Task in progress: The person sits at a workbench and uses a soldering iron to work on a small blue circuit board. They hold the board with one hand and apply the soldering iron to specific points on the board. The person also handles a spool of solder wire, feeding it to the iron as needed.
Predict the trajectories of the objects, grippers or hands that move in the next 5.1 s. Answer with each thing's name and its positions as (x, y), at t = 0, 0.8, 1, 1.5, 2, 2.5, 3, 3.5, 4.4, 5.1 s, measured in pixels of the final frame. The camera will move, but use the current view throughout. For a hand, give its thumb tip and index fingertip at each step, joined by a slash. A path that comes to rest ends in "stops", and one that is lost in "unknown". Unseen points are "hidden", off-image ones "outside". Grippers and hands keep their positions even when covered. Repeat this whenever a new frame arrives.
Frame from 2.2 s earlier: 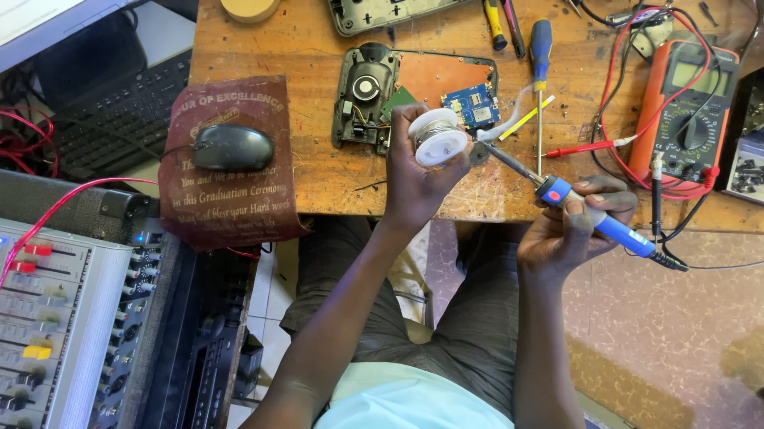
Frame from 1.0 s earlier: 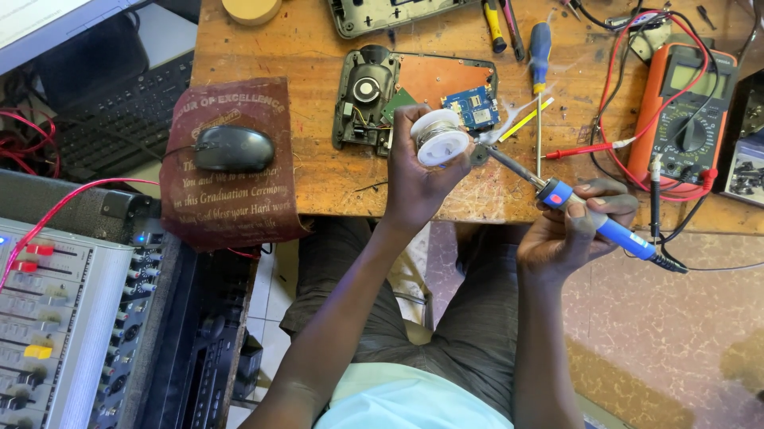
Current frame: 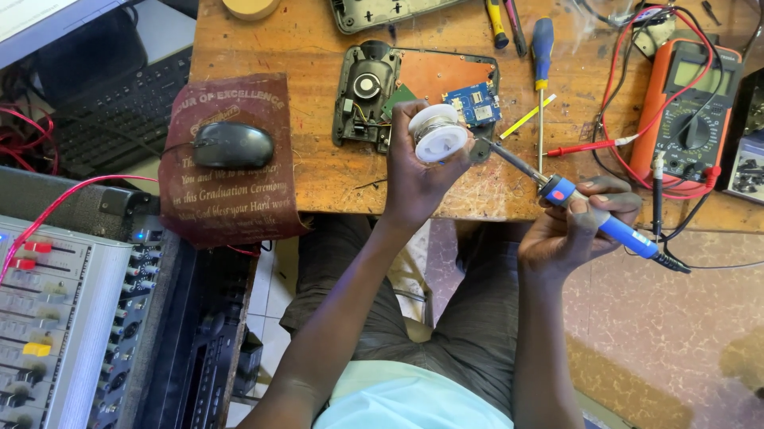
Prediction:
blue soldering iron: (579, 205) (580, 205) (579, 205) (577, 203) (581, 211) (575, 205) (574, 205) (573, 204) (545, 163) (521, 173)
white spool of solder wire: (438, 133) (439, 134) (435, 132) (413, 129) (433, 128) (432, 127) (438, 130) (436, 130) (437, 129) (431, 150)
left hand: (470, 149)/(432, 116) (470, 151)/(434, 116) (469, 148)/(429, 115) (453, 137)/(407, 111) (466, 145)/(425, 111) (472, 141)/(428, 108) (469, 146)/(437, 117) (469, 144)/(435, 118) (487, 150)/(470, 129) (480, 176)/(460, 141)
right hand: (579, 199)/(597, 208) (579, 204)/(596, 208) (579, 201)/(595, 207) (578, 197)/(595, 205) (586, 207)/(600, 217) (579, 199)/(593, 212) (579, 198)/(594, 212) (576, 200)/(591, 210) (526, 172)/(550, 181) (496, 173)/(536, 193)

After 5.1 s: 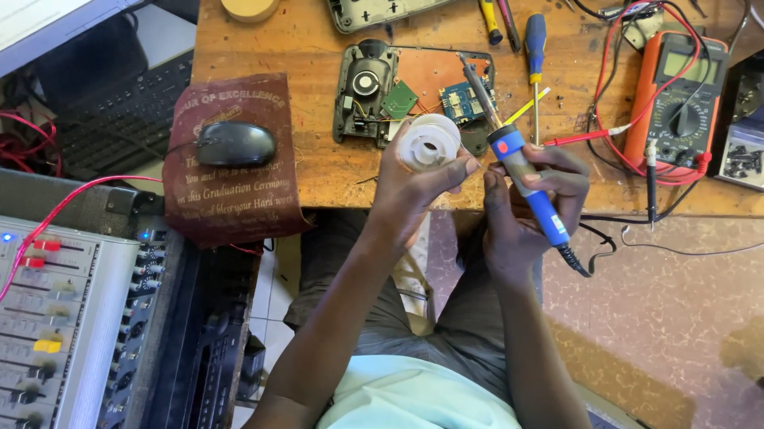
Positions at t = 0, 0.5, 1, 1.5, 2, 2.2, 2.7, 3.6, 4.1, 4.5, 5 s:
blue soldering iron: (517, 163) (518, 164) (512, 160) (529, 156) (554, 179) (563, 188) (567, 197) (567, 195) (567, 179) (536, 164) (531, 167)
white spool of solder wire: (429, 144) (418, 119) (404, 144) (413, 151) (424, 138) (431, 149) (443, 159) (442, 154) (412, 137) (435, 144) (452, 162)
left hand: (477, 168)/(456, 135) (411, 144)/(431, 105) (467, 152)/(411, 114) (464, 155)/(413, 117) (453, 127)/(419, 107) (457, 136)/(425, 117) (466, 156)/(437, 128) (468, 149)/(438, 123) (460, 145)/(412, 108) (489, 162)/(452, 113) (488, 172)/(457, 124)
right hand: (492, 164)/(531, 183) (495, 169)/(534, 185) (491, 163)/(527, 180) (500, 160)/(540, 173) (546, 171)/(575, 186) (561, 186)/(584, 195) (563, 192)/(584, 203) (565, 191)/(585, 199) (561, 178)/(576, 184) (509, 166)/(542, 186) (505, 164)/(540, 185)

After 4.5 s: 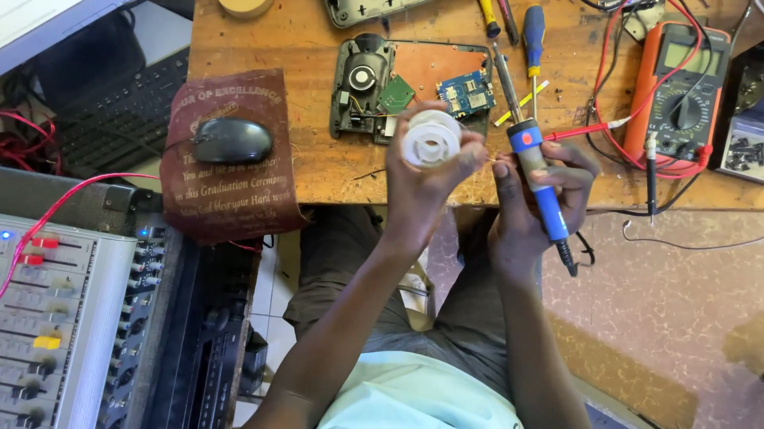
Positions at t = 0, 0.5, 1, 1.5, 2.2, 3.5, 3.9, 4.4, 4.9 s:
blue soldering iron: (532, 158) (528, 161) (539, 162) (558, 195) (565, 196) (563, 192) (563, 192) (565, 192) (569, 195)
white spool of solder wire: (431, 139) (448, 158) (441, 156) (439, 141) (442, 140) (444, 137) (443, 136) (441, 139) (362, 139)
left hand: (485, 156)/(448, 107) (484, 167)/(453, 119) (467, 160)/(437, 119) (464, 146)/(430, 116) (467, 146)/(434, 115) (466, 143)/(434, 110) (467, 142)/(435, 111) (469, 143)/(431, 110) (392, 136)/(348, 113)
right hand: (506, 161)/(539, 181) (502, 159)/(537, 180) (516, 159)/(547, 174) (553, 185)/(576, 201) (557, 188)/(572, 197) (560, 182)/(571, 191) (560, 183)/(571, 192) (562, 182)/(572, 193) (567, 186)/(579, 196)

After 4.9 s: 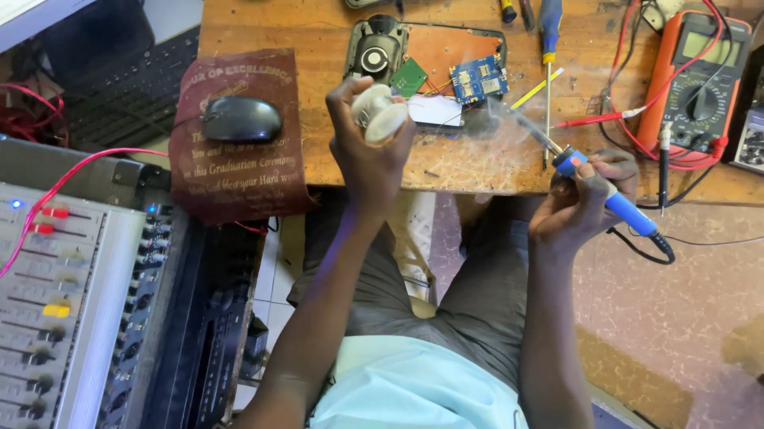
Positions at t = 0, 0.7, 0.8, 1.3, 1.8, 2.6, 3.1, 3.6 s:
blue soldering iron: (586, 178) (576, 135) (572, 132) (581, 127) (616, 125) (621, 128) (619, 124) (603, 125)
white spool of solder wire: (380, 114) (402, 105) (399, 115) (391, 122) stops
thin yellow stick: (536, 89) (536, 89) (536, 89) (536, 89) (536, 89) (536, 89) (531, 92) (474, 148)
left hand: (410, 113)/(368, 87) (433, 126)/(396, 93) (425, 139)/(392, 102) (417, 133)/(379, 106) (483, 125)/(488, 109) (522, 111)/(509, 98) (509, 96)/(505, 87) (437, 174)/(439, 174)
right hand: (584, 169)/(596, 179) (580, 125)/(585, 130) (572, 121)/(579, 129) (591, 118)/(591, 127) (631, 118)/(624, 137) (639, 122)/(629, 139) (635, 122)/(626, 135) (626, 121)/(617, 123)

